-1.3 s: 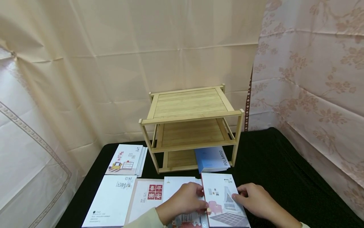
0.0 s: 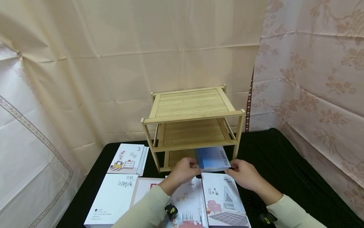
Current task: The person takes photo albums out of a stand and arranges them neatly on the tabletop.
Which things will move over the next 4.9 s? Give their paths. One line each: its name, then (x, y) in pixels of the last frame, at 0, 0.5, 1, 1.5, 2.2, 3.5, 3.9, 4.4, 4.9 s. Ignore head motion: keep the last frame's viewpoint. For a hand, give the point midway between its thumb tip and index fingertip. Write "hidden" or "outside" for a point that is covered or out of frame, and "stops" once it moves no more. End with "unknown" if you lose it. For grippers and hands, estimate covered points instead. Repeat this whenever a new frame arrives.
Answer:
blue Polaroid photo album: (213, 158) (212, 158) (212, 158) (212, 158) (211, 157) (216, 163) (219, 169) (226, 174) (235, 180)
left hand: (200, 166) (203, 163) (204, 162) (203, 162) (201, 160) (201, 164) (205, 171) (211, 175) (220, 182)
right hand: (228, 168) (226, 166) (226, 164) (226, 163) (225, 161) (228, 161) (229, 165) (235, 169) (245, 174)

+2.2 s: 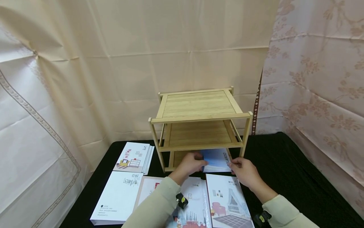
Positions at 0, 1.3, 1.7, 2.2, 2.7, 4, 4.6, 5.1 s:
blue Polaroid photo album: (216, 159) (221, 165) (224, 171) (231, 177) (241, 183) (266, 191) (270, 193) (267, 195)
left hand: (206, 161) (206, 166) (210, 173) (216, 177) (225, 184) (250, 184) (255, 186) (256, 190)
right hand: (231, 163) (233, 164) (234, 167) (240, 172) (251, 177) (278, 184) (282, 186) (277, 191)

